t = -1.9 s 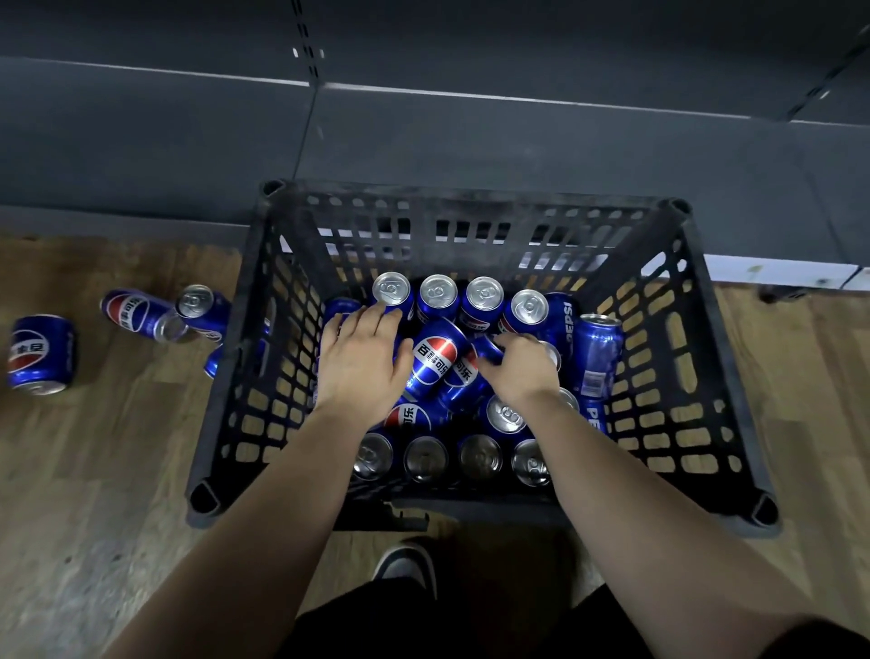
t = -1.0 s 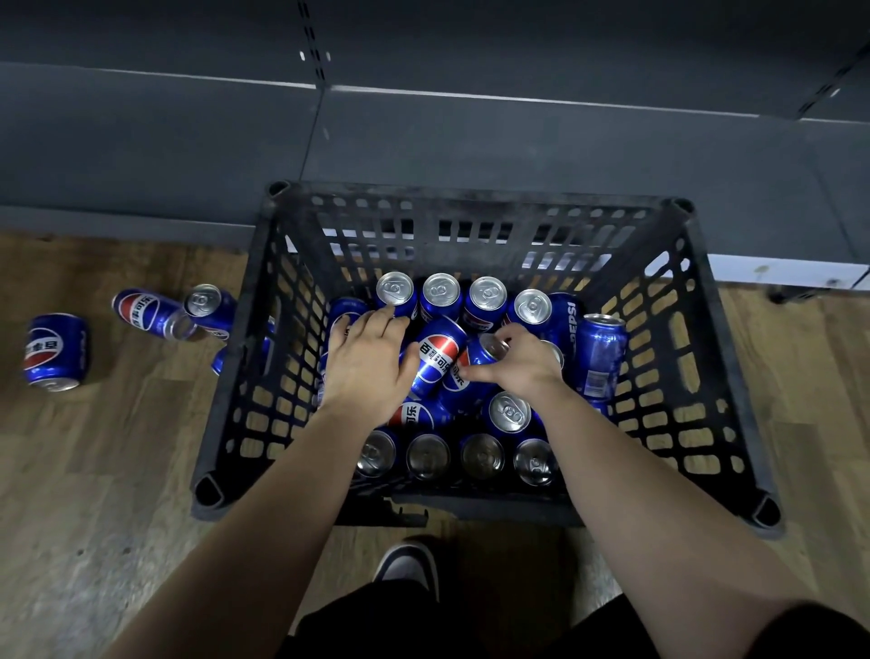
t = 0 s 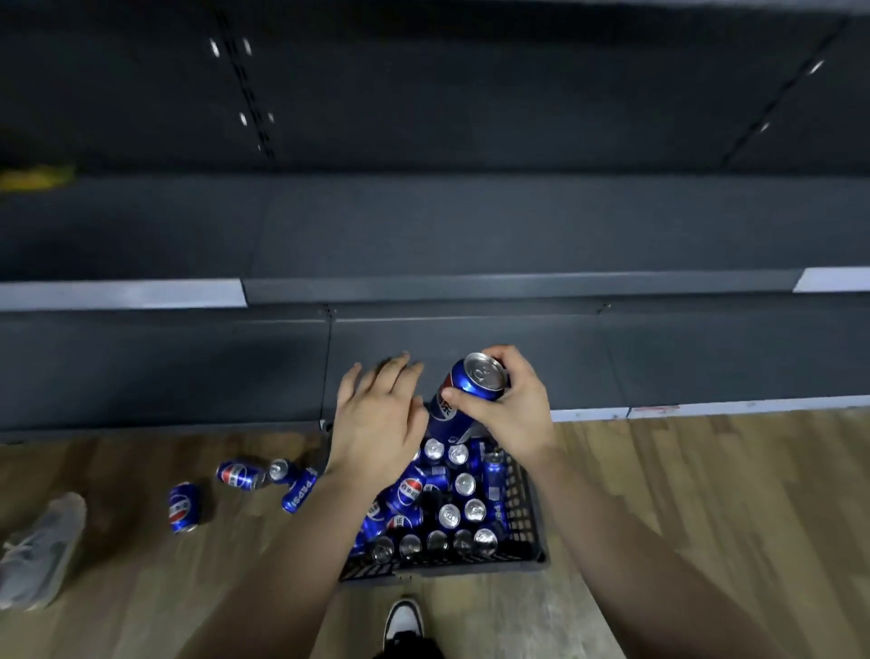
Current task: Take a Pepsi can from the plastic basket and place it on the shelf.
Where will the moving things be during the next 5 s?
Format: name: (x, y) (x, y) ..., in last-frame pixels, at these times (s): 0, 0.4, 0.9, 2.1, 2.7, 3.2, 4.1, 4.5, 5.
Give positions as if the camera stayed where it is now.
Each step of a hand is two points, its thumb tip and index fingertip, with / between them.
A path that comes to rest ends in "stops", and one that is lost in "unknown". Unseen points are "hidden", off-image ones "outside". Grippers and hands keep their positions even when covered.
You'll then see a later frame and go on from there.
blue Pepsi can: (465, 394) (539, 224) outside outside outside outside stops
left hand: (413, 399)/(412, 373) (450, 181)/(451, 150) outside outside outside outside outside outside (422, 314)/(417, 273)
right hand: (443, 397)/(474, 367) (526, 168)/(593, 116) outside outside outside outside outside outside (533, 260)/(541, 235)

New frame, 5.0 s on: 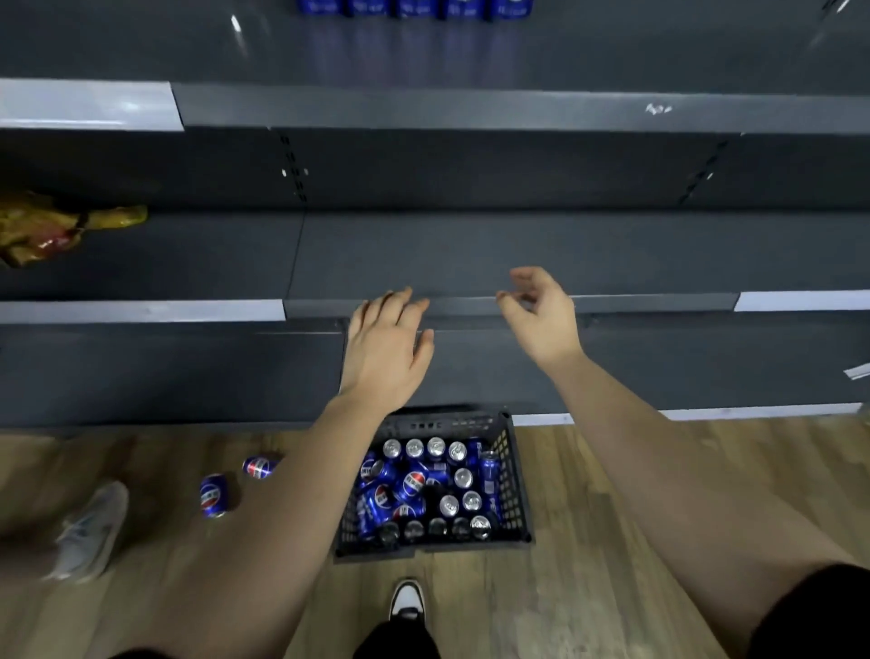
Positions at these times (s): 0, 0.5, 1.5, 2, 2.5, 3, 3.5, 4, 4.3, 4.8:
blue Pepsi can: (412, 484) (412, 484) (413, 485) (412, 483) (418, 482) (453, 461) (494, 385) (572, 223) (631, 115) outside
left hand: (424, 331)/(421, 303) (413, 447)/(406, 424) (399, 490)/(395, 477) (392, 488)/(387, 472) (395, 493)/(394, 476) (406, 460)/(405, 438) (434, 380)/(431, 351) (490, 240)/(494, 201) (529, 172)/(531, 132) (584, 45)/(578, 7)
right hand: (500, 294)/(508, 276) (470, 442)/(479, 425) (417, 481)/(429, 475) (405, 483)/(425, 479) (409, 482)/(428, 474) (438, 461)/(465, 447) (475, 392)/(509, 369) (543, 236)/(594, 205) (592, 134)/(652, 97) outside

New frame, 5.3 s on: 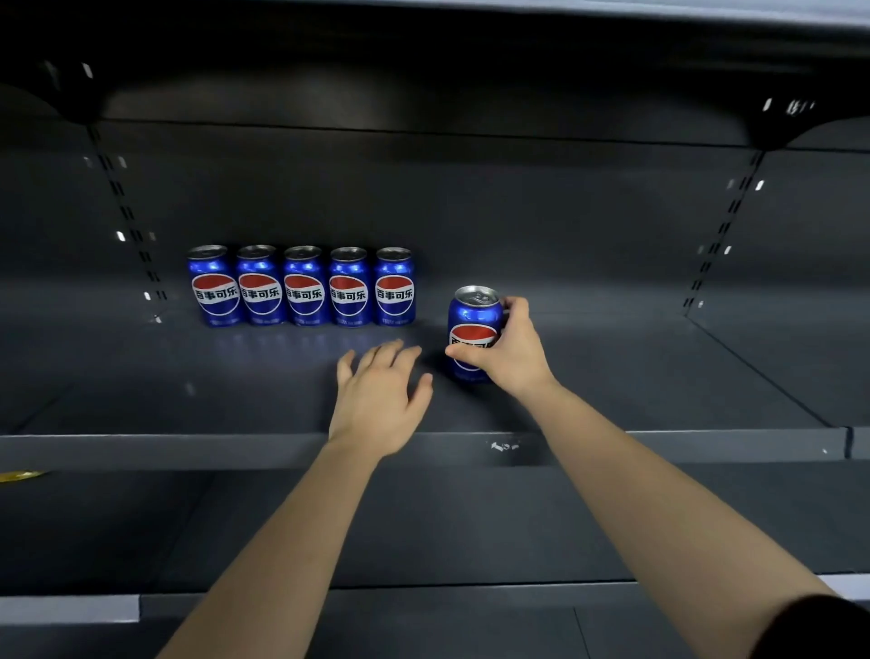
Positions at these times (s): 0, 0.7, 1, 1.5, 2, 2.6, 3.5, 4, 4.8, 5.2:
blue Pepsi can: (473, 333) (447, 305) (441, 297) (437, 290) (437, 288) (439, 285) (443, 292) stops
left hand: (423, 372)/(416, 344) (421, 376)/(411, 348) (418, 373)/(407, 350) (417, 371)/(404, 351) (414, 371)/(402, 354) (390, 390)/(385, 362) (247, 654)/(266, 599) outside outside outside
right hand: (444, 352)/(491, 308) (428, 321)/(465, 303) (424, 314)/(458, 297) (422, 309)/(455, 292) (422, 314)/(457, 290) (412, 328)/(451, 309) (343, 594)/(365, 566) outside outside outside

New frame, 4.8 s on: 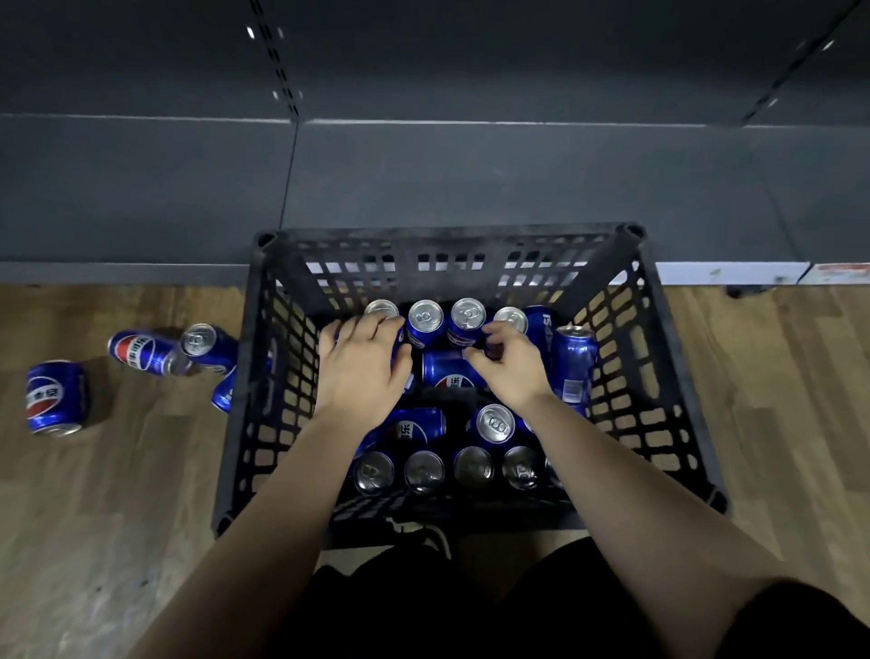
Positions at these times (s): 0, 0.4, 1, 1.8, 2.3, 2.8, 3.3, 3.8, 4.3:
blue Pepsi can: (451, 370) (448, 369) (442, 374) (434, 377) (428, 378) (435, 366) (511, 240) hidden hidden
left hand: (403, 347)/(396, 327) (397, 364)/(390, 346) (392, 360)/(387, 338) (389, 356)/(384, 340) (388, 358)/(384, 343) (391, 350)/(386, 341) (380, 65)/(362, 143) unknown
right hand: (468, 351)/(483, 331) (450, 370)/(458, 346) (459, 384)/(463, 358) (433, 398)/(449, 352) (419, 397)/(437, 358) (419, 379)/(440, 342) (456, 191)/(492, 196) unknown

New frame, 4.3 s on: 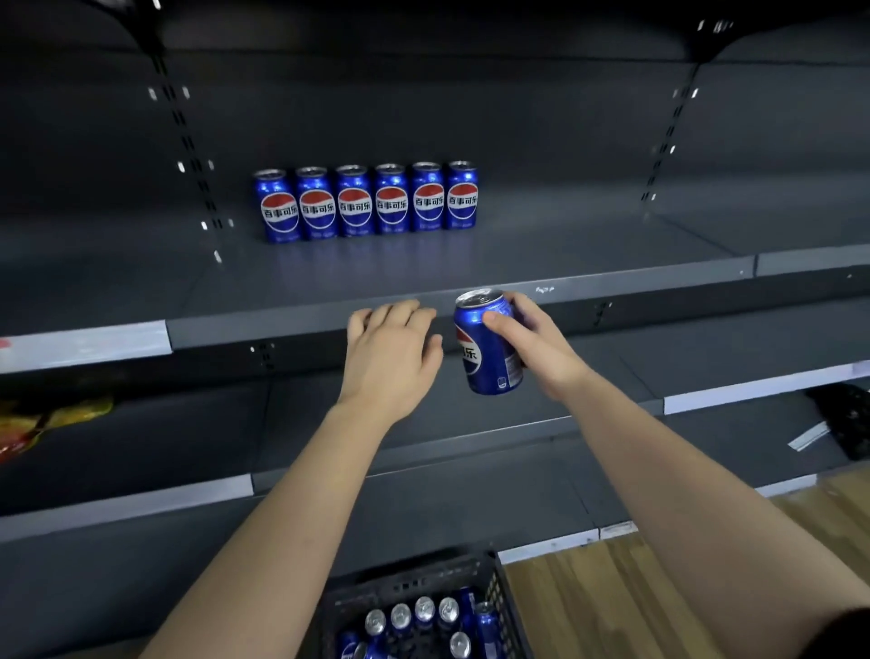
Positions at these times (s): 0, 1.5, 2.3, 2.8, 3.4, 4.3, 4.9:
blue Pepsi can: (488, 341) (534, 220) (514, 204) (498, 195) stops
left hand: (431, 334)/(428, 311) (492, 257)/(476, 244) (493, 255)/(475, 243) (488, 254)/(470, 239) (488, 256)/(468, 243) (420, 293)/(411, 275) (402, 429)/(401, 409)
right hand: (481, 319)/(481, 314) (540, 206)/(519, 202) (506, 225)/(525, 197) (496, 213)/(512, 197) (495, 215)/(510, 206) (468, 248)/(483, 225) (460, 409)/(476, 377)

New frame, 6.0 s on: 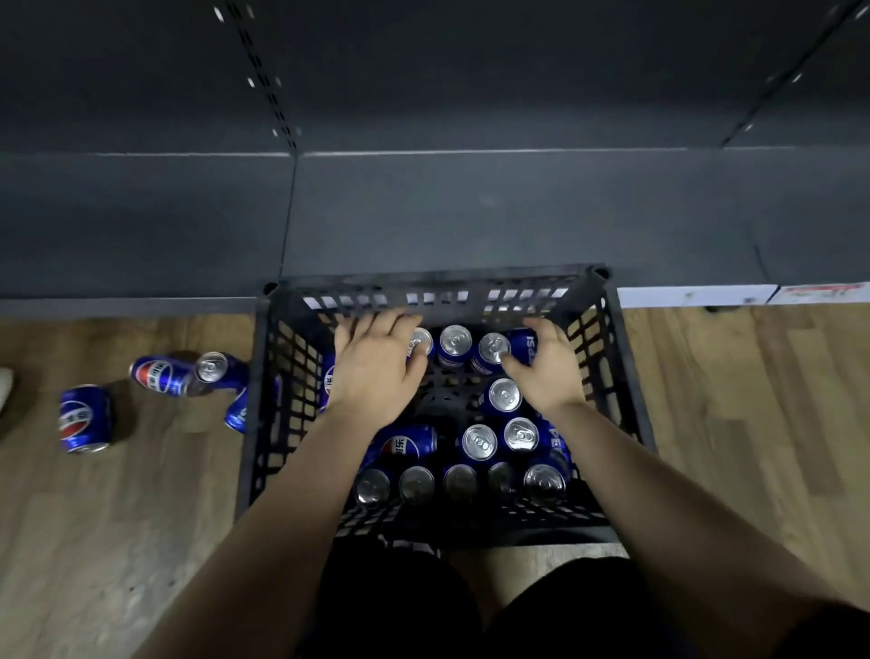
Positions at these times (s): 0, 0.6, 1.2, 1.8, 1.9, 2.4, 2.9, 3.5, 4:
blue Pepsi can: (455, 347) (455, 347) (455, 347) (455, 350) (455, 350) (470, 321) hidden hidden hidden
left hand: (419, 346)/(414, 321) (424, 371)/(419, 354) (417, 367)/(412, 354) (417, 371)/(414, 356) (419, 369)/(416, 355) (421, 325)/(413, 313) unknown
right hand: (503, 357)/(526, 324) (470, 366)/(492, 327) (441, 364)/(461, 326) (439, 365)/(460, 333) (440, 365)/(460, 332) (445, 346)/(473, 295) unknown

